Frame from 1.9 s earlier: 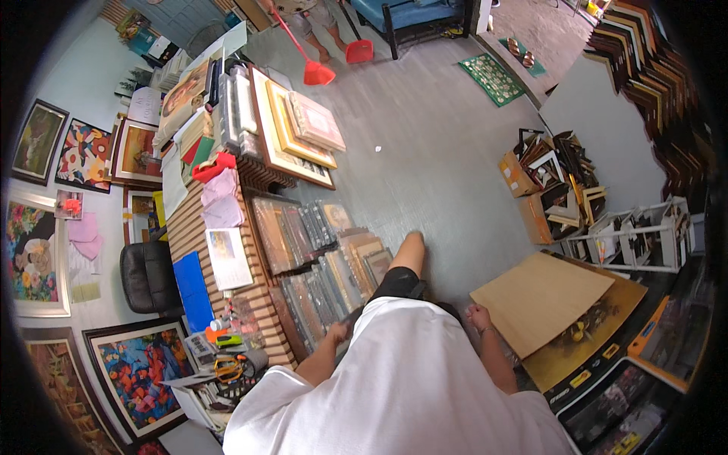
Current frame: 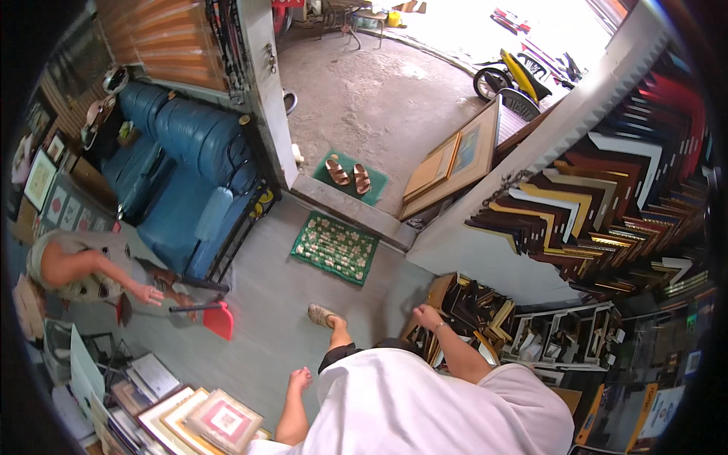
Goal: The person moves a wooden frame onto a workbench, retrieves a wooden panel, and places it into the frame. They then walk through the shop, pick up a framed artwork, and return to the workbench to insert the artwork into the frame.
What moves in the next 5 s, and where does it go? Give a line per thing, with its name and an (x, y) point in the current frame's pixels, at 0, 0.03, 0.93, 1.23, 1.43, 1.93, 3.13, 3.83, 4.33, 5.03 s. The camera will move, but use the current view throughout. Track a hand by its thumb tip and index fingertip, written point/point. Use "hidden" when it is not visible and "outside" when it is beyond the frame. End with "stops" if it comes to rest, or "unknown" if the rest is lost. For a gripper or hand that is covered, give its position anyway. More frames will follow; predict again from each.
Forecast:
left hand: (305, 365)/(308, 370) (300, 360)/(304, 365) (278, 349)/(283, 354) (288, 352)/(288, 355) (273, 328)/(280, 333) (319, 350)/(327, 351) (259, 364)/(269, 363) (263, 354)/(273, 351) (259, 350)/(269, 350) (265, 354)/(274, 352)
right hand: (414, 309)/(417, 312) (412, 314)/(416, 318) (343, 264)/(348, 267) (351, 269)/(356, 271) (352, 252)/(357, 254) (317, 210)/(322, 213) (276, 250)/(283, 250) (239, 239)/(246, 240) (253, 244)/(260, 243) (242, 247)/(248, 248)

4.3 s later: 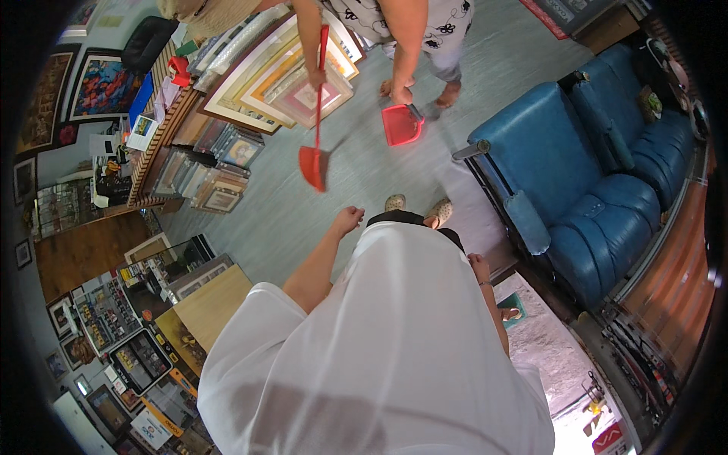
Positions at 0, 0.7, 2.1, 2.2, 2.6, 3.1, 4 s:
left hand: (363, 210)/(361, 216) (356, 217)/(356, 224) (391, 193)/(386, 194) (386, 201)/(382, 203) (383, 241)/(384, 254) (387, 203)/(388, 210) (368, 187)/(370, 194)
right hand: (470, 252)/(468, 255) (474, 237)/(471, 239) (482, 257)/(476, 258) (491, 248)/(486, 249) (505, 200)/(504, 205) (484, 183)/(482, 185) (488, 202)/(487, 206)

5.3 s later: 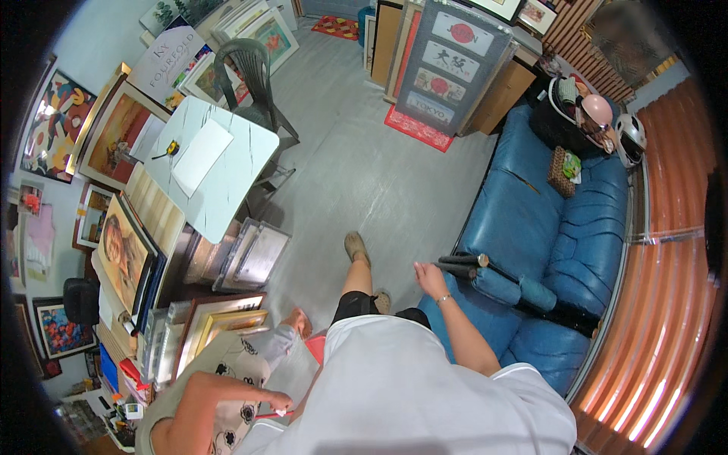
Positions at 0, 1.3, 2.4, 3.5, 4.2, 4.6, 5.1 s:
bubble-wrapped grey frame with three Japanese prints: (447, 68) (452, 56) (458, 61) (456, 53) (458, 45) (452, 33) (450, 35)
bubble-wrapped red framed picture: (407, 55) (407, 55) (407, 55) (445, 72) (437, 39) (412, 31) (415, 25)
bubble-wrapped beige framed picture: (397, 51) (397, 51) (397, 51) (443, 61) (440, 26) (412, 12) (409, 3)
left hand: (318, 327)/(324, 335) (339, 127)/(340, 137) (444, 27)/(446, 21) (445, 25)/(448, 20) (448, 22)/(449, 16) (441, 14)/(442, 8) (344, 86)/(339, 93)
right hand: (417, 263)/(418, 276) (465, 24)/(471, 23) (462, 28)/(470, 22) (455, 34)/(464, 35) (465, 9)/(466, 7) outside outside

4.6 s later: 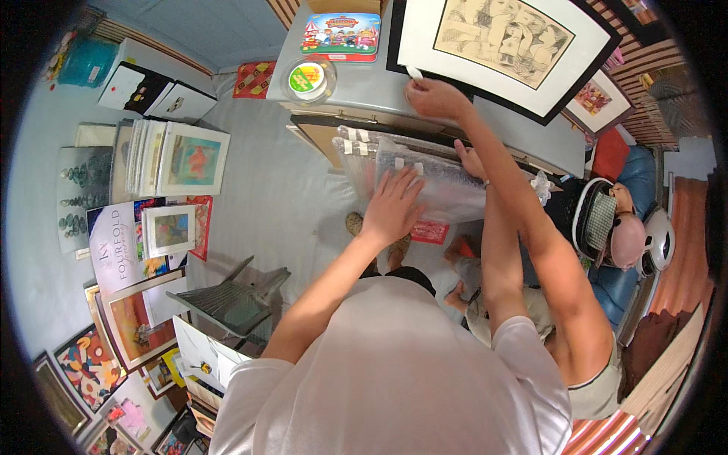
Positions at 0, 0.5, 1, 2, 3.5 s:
bubble-wrapped grey frame with three Japanese prints: (438, 191) (435, 189) (427, 193) (415, 187) hidden
round clear container with green label: (308, 80) (308, 80) (308, 80) (307, 89) (364, 31)
left hand: (417, 209)/(417, 183) (316, 303)/(314, 306) (322, 308)/(326, 308) (251, 294)/(256, 295) (219, 243)/(226, 247)
right hand: (420, 85)/(418, 81) (423, 90)/(413, 78) (441, 134)/(450, 123) (324, 101)/(326, 109) (358, 48)/(357, 60)

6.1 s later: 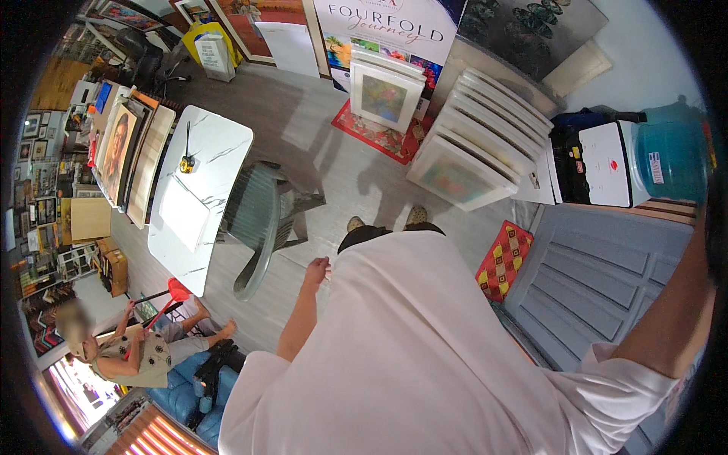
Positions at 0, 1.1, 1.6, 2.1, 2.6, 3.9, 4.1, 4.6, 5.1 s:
left hand: (328, 258)/(328, 261) (321, 266)/(326, 273) (312, 248)/(318, 265) (347, 302)/(348, 303) (360, 319)/(366, 320) (288, 366)/(294, 363) (270, 373)/(275, 369) (246, 357)/(252, 354) (209, 344)/(214, 343)
right hand: outside (434, 257)/(440, 256) (438, 249)/(440, 249) (445, 195)/(448, 198) (366, 175)/(367, 173) (214, 289)/(213, 285) (190, 297)/(188, 290) (221, 286)/(220, 274) (194, 294)/(200, 289)

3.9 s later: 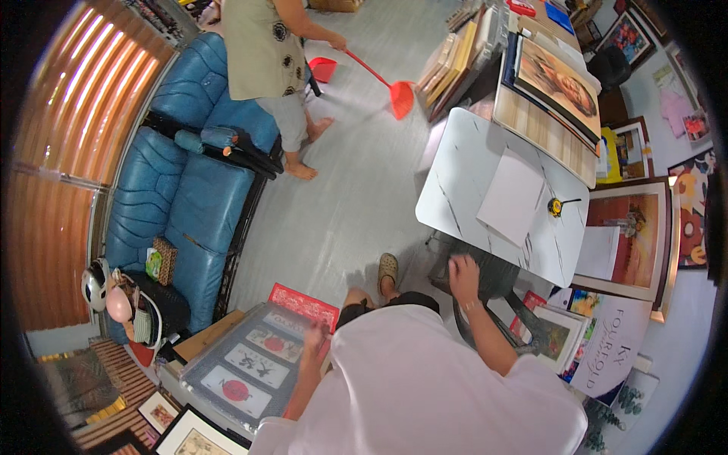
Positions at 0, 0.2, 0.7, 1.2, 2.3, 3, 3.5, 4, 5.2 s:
left hand: (323, 320)/(325, 322) (301, 293)/(305, 295) (307, 248)/(310, 253) (307, 179)/(307, 185) (370, 67)/(365, 76) (405, 13)/(402, 19) (384, 5)/(383, 10) outside/(384, 2) outside
right hand: (452, 265)/(455, 261) (427, 209)/(431, 202) (420, 233)/(431, 228) (401, 182)/(404, 188) (437, 52)/(440, 59) (443, 48)/(443, 54) outside/(460, 2) (451, 13)/(452, 18) outside

